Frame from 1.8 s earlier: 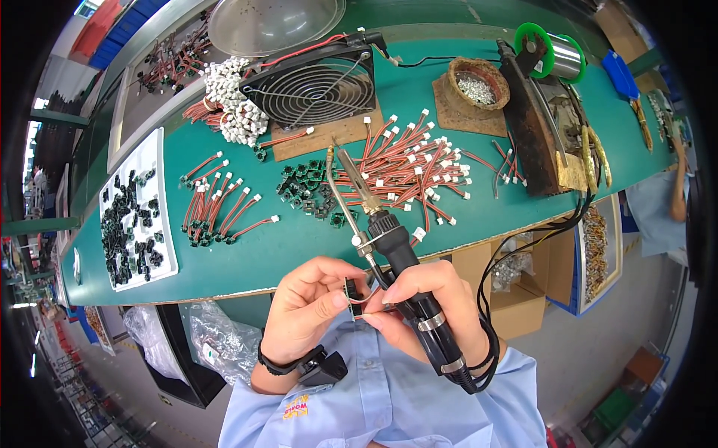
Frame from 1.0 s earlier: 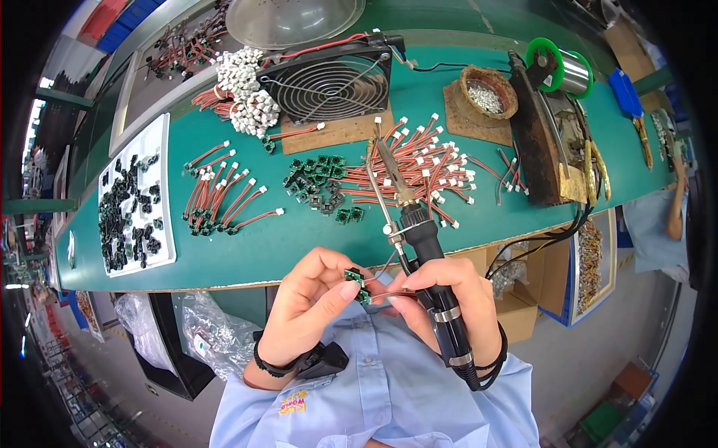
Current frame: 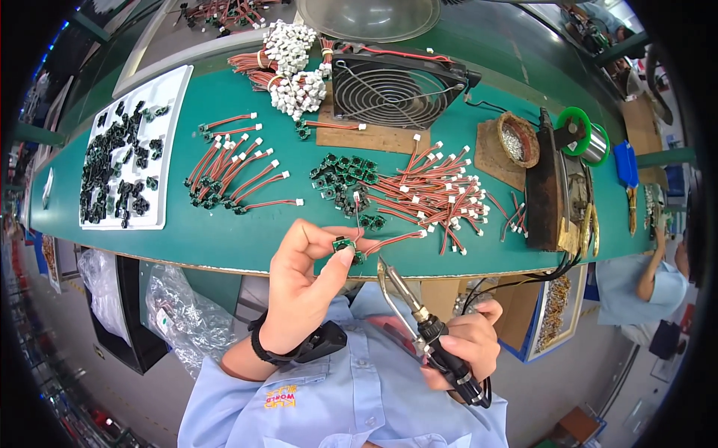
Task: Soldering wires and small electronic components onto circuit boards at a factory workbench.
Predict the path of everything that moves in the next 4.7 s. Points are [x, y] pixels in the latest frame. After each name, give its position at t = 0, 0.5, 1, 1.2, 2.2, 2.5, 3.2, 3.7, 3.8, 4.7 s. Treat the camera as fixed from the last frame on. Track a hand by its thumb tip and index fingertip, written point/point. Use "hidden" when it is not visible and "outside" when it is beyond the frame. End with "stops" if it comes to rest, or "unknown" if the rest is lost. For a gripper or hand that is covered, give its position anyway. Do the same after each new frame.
black soldering iron with solder feeder: [432, 334] [423, 333] [425, 333] [426, 333] [425, 336] [427, 337] [430, 343] [505, 316] [497, 309] [494, 278]
small green circuit board with wires: [349, 249] [352, 251] [353, 254] [354, 254] [353, 256] [353, 258] [354, 258] [247, 198] [226, 203] hidden
left hand: [347, 251]/[334, 247] [349, 254]/[339, 252] [352, 259]/[337, 257] [353, 260]/[338, 258] [354, 263]/[338, 262] [353, 262]/[339, 257] [354, 263]/[341, 260] [241, 203]/[241, 195] [222, 207]/[214, 199] [237, 194]/[231, 128]

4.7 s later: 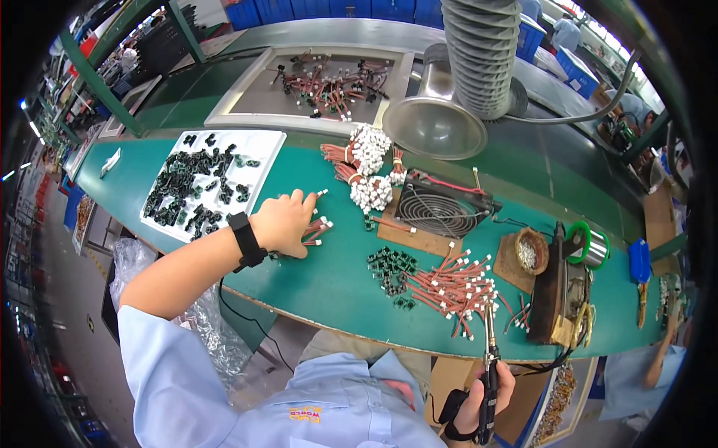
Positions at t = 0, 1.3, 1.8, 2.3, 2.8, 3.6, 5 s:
black soldering iron with solder feeder: [491, 358] [490, 354] [485, 356] [493, 357] [461, 335] [527, 379] [516, 326]
pile of small green circuit boards: [392, 272] [399, 273] [383, 281] [378, 283] stops
left hand: [301, 254]/[308, 200] [395, 303]/[417, 266] [370, 324]/[390, 289] [411, 312]/[430, 285] [419, 308]/[433, 297] [504, 249]/[505, 250] [370, 356]/[382, 343]
right hand: [476, 385]/[499, 364] [461, 368]/[480, 359] [459, 373]/[473, 367] [467, 361]/[481, 358] [438, 341]/[452, 336] [495, 380]/[515, 384] [500, 323]/[527, 307]

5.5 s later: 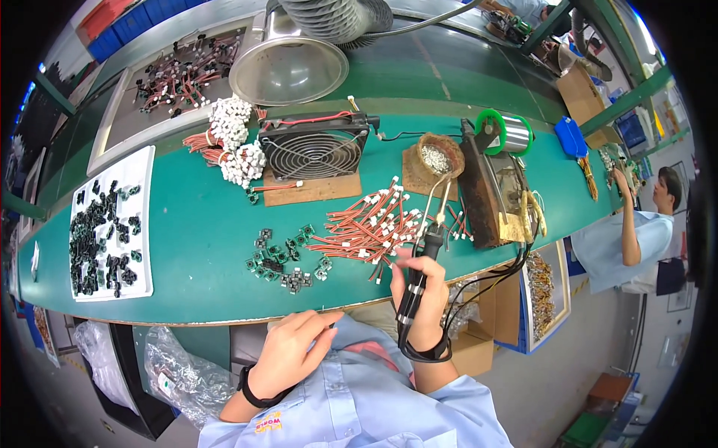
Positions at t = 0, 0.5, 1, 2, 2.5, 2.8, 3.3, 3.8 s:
black soldering iron with solder feeder: [426, 252] [441, 260] [391, 286] [413, 262] [386, 275] [382, 276] stops
small green circuit board: [323, 269] [323, 269] [323, 269] [328, 278] [347, 330] stops
red wire with white connector: [381, 267] [373, 282] [365, 319] [370, 325] [373, 329] stops
left hand: [332, 331]/[337, 316] [343, 309]/[346, 295] [354, 326]/[355, 320] [328, 287]/[327, 273] [341, 324]/[343, 313] stops
right hand: [395, 265]/[409, 255] [403, 291]/[428, 281] [371, 327]/[381, 312] [384, 306]/[411, 282] [357, 335]/[381, 306] stops

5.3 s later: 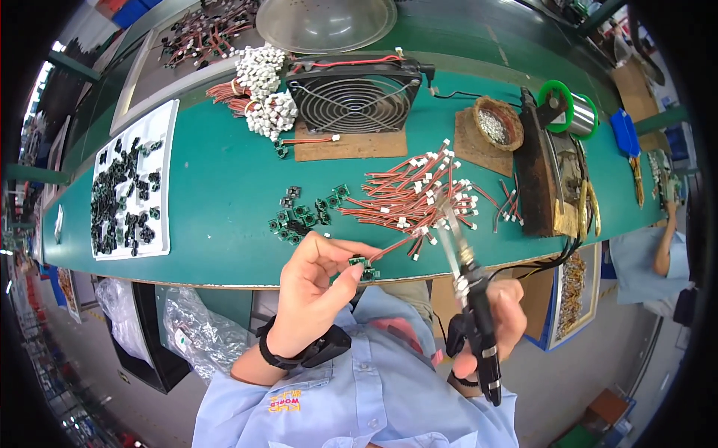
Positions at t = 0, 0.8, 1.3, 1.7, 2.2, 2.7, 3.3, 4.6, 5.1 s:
black soldering iron with solder feeder: [473, 293] [426, 326] [426, 323] [422, 326] [424, 329] [425, 330] [509, 232] [477, 241] [460, 272]
small green circuit board: [363, 268] [359, 258] [360, 257] [360, 259] [360, 260] [361, 259] [366, 274] [371, 286] [370, 305]
red wire with white connector: [397, 245] [385, 237] [385, 237] [385, 237] [388, 238] [392, 237] [411, 256] [394, 282] [393, 300]
red wire with white connector: hidden hidden hidden hidden hidden hidden hidden [411, 256] [400, 271]
left hand: [360, 272]/[347, 261] [356, 263]/[343, 256] [361, 264]/[343, 256] [360, 266]/[343, 258] [359, 265]/[342, 259] [363, 265]/[345, 256] [358, 270]/[344, 263] [357, 281]/[360, 268] [370, 291]/[373, 283]
right hand: [437, 346]/[481, 298] [414, 357]/[434, 328] [413, 357]/[435, 329] [409, 358]/[430, 335] [412, 359]/[431, 338] [413, 360]/[434, 338] [488, 245]/[512, 222] [433, 268]/[453, 264] [420, 291]/[433, 297]

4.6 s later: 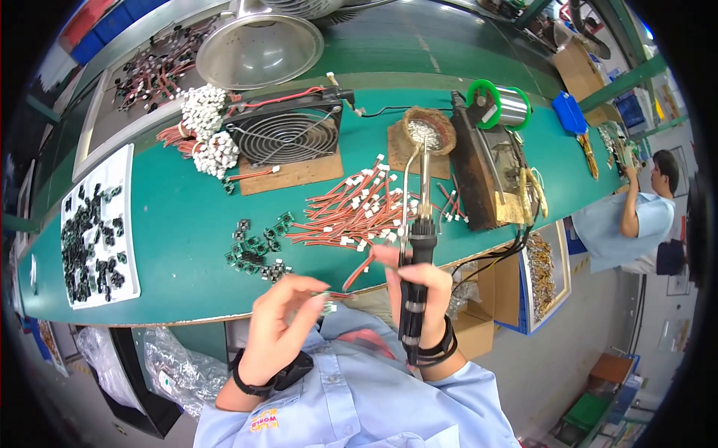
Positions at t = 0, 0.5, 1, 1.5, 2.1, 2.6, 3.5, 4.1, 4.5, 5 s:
black soldering iron with solder feeder: [422, 246] [409, 277] [380, 269] [391, 261] [377, 262] [368, 269] stops
small green circuit board: [326, 302] [328, 320] hidden hidden [324, 306] [322, 309] [324, 308] [324, 306] [325, 307] [327, 317]
red wire with white connector: [348, 296] [349, 313] hidden hidden [346, 295] [344, 298] [346, 298] [345, 297] [345, 297] [344, 309]
red wire with white connector: [360, 270] [350, 285] [347, 299] [354, 310] [357, 320] [351, 327] [354, 325] [356, 323] [356, 320] [361, 320]
left hand: [313, 300]/[314, 287] [326, 307]/[327, 299] [330, 315]/[334, 308] [335, 318]/[339, 309] [315, 306]/[323, 285] [308, 306]/[324, 285] [311, 308]/[327, 287] [311, 309]/[326, 285] [313, 311]/[327, 285] [323, 318]/[323, 305]
right hand: [384, 278]/[401, 271] [375, 301]/[384, 304] [357, 315]/[366, 297] [361, 315]/[388, 283] [348, 325]/[380, 291] [337, 334]/[363, 300] [341, 331]/[362, 299] [337, 329]/[366, 294] [343, 326]/[362, 291] [346, 332]/[368, 295]

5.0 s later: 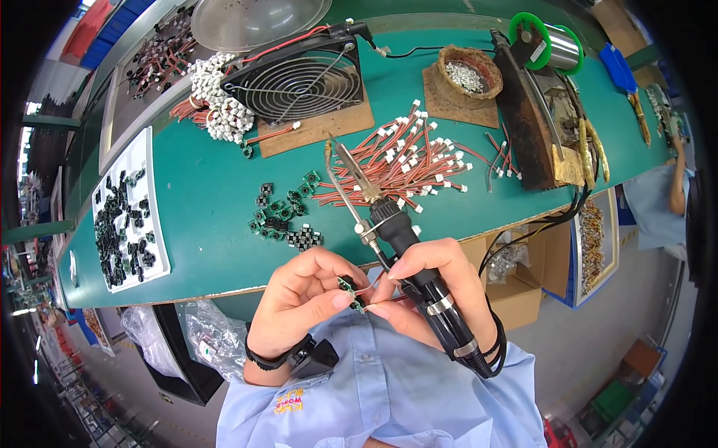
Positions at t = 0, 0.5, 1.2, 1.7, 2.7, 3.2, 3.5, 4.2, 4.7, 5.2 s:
black soldering iron with solder feeder: [395, 233] [460, 254] [410, 311] [414, 311] [416, 318] [417, 320] [418, 322] [482, 225] [410, 177] [441, 171]
small green circuit board: [352, 293] [318, 250] [310, 246] [315, 245] [310, 250] [309, 252] [308, 252] [212, 236] [196, 231] [196, 231]
red wire with white connector: [372, 284] [362, 233] [345, 223] [349, 220] [348, 228] [347, 226] [348, 229] [236, 196] [197, 200] [197, 200]
red wire with white connector: [390, 300] [330, 216] [310, 212] [313, 211] [314, 216] [310, 213] [313, 216] [212, 200] [190, 205] [190, 205]
left hand: [347, 296]/[349, 279] [322, 255]/[313, 247] [313, 247]/[298, 247] [317, 247]/[300, 248] [310, 249]/[301, 249] [313, 253]/[298, 252] [311, 253]/[299, 254] [209, 241]/[208, 236] [207, 252]/[197, 239] [335, 257]/[329, 235]
right hand: [373, 312]/[398, 270] [406, 318]/[443, 267] [407, 348]/[414, 316] [409, 348]/[417, 316] [410, 344]/[419, 325] [412, 348]/[421, 328] [412, 351]/[420, 330] [453, 250]/[479, 224] [399, 209]/[392, 188] [410, 197]/[416, 182]

